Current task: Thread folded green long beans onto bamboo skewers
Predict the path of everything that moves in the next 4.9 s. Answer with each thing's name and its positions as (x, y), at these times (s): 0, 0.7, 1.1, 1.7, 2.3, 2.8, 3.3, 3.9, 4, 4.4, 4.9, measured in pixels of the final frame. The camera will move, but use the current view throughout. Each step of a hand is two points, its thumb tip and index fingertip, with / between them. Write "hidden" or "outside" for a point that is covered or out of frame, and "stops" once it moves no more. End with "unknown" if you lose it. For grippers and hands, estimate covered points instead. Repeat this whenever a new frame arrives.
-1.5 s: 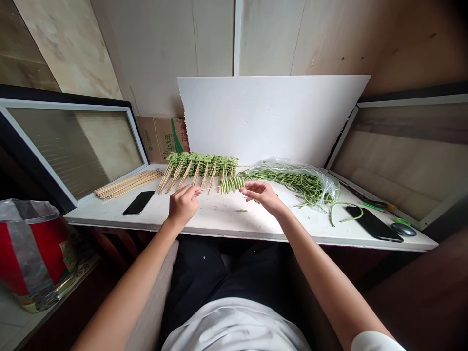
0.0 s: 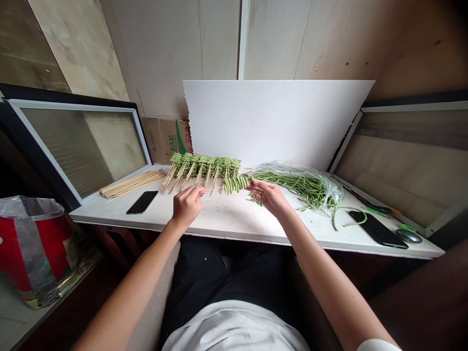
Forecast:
bamboo skewer loaded with green bean pieces: (231, 185) (232, 184) (231, 184) (230, 186) (231, 186) (235, 185) (233, 184) (235, 186) (236, 185) (243, 182) (233, 197)
left hand: (193, 196)/(206, 193) (195, 195)/(206, 192) (194, 195)/(206, 192) (191, 195)/(205, 193) (192, 196)/(206, 192) (193, 197)/(208, 193) (195, 197)/(208, 193) (197, 196)/(210, 194) (200, 196)/(211, 195) (212, 200)/(214, 202) (203, 203)/(205, 206)
right hand: (255, 181)/(250, 181) (255, 179)/(251, 179) (254, 180)/(252, 181) (250, 183)/(250, 184) (252, 181)/(251, 182) (253, 181)/(253, 183) (250, 181)/(251, 181) (240, 189)/(248, 180) (241, 188)/(249, 180) (249, 186)/(255, 179) (258, 197)/(246, 186)

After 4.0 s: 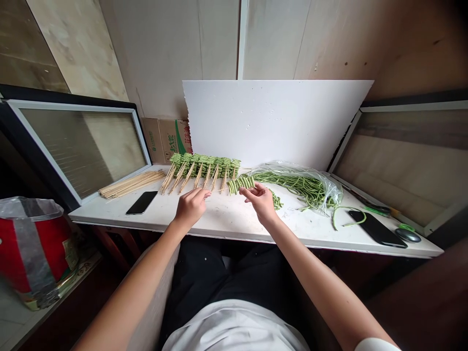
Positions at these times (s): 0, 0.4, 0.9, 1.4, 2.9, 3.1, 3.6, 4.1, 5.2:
bamboo skewer loaded with green bean pieces: (235, 185) (242, 182) (233, 197) (228, 214) (228, 214) (227, 215) (227, 215) (227, 214) (228, 207)
left hand: (200, 196)/(211, 195) (212, 201)/(213, 202) (202, 203)/(204, 207) (201, 212)/(202, 215) (200, 213)/(203, 216) (200, 213)/(203, 216) (200, 213)/(203, 216) (199, 214)/(201, 216) (193, 213)/(197, 215)
right hand: (241, 188)/(248, 180) (249, 186)/(255, 179) (257, 197)/(245, 186) (245, 213)/(231, 217) (245, 212)/(230, 215) (245, 213)/(234, 219) (244, 216)/(232, 219) (243, 215)/(231, 216) (266, 188)/(256, 190)

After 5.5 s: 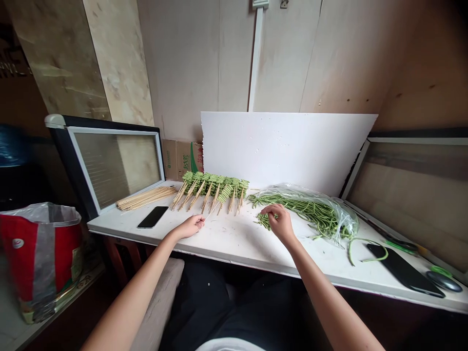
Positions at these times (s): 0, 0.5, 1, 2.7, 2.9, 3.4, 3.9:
bamboo skewer loaded with green bean pieces: (223, 196) (220, 193) (222, 184) hidden (230, 183) stops
left hand: (205, 224)/(205, 227) (217, 217)/(215, 218) (222, 198)/(219, 199) unknown
right hand: (271, 214)/(262, 215) (265, 215)/(257, 217) (261, 254)/(254, 262) (267, 253)/(259, 257) stops

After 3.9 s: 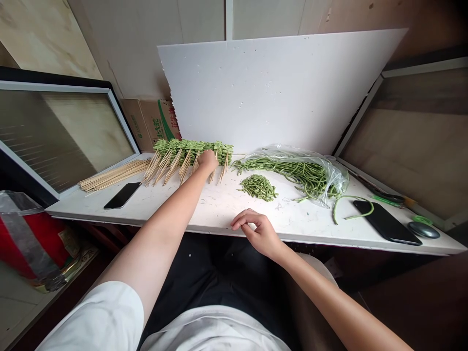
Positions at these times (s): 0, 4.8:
right hand: (242, 224)/(232, 231) (301, 161)/(301, 163)

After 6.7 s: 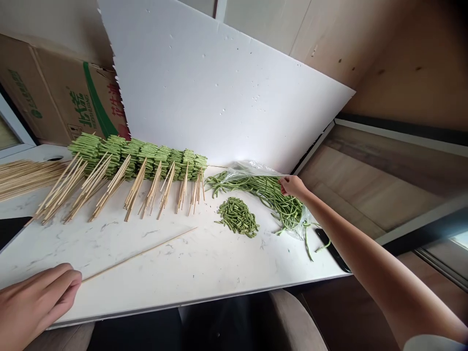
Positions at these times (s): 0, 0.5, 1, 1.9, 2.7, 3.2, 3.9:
long green bean: (262, 176) (286, 154) (300, 97) (135, 241) (142, 252) (85, 291) (87, 296)
right hand: (280, 179)/(278, 183) (314, 144)/(307, 147) (348, 114)/(332, 117) (214, 271)/(203, 253) (217, 272)/(222, 261) (198, 304)/(197, 286) (213, 302)/(214, 274)

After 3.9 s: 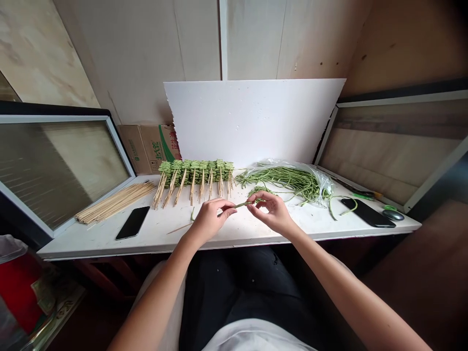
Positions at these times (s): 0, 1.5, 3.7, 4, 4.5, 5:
long green bean: (199, 206) (197, 225) (189, 227) stops
left hand: (238, 209)/(239, 208) (235, 212)/(239, 214) (227, 210)/(228, 209) stops
right hand: (248, 206)/(247, 201) (238, 218)/(240, 215) (301, 176)/(302, 176) (289, 190)/(290, 189) (297, 182)/(299, 183) (301, 179)/(300, 182)

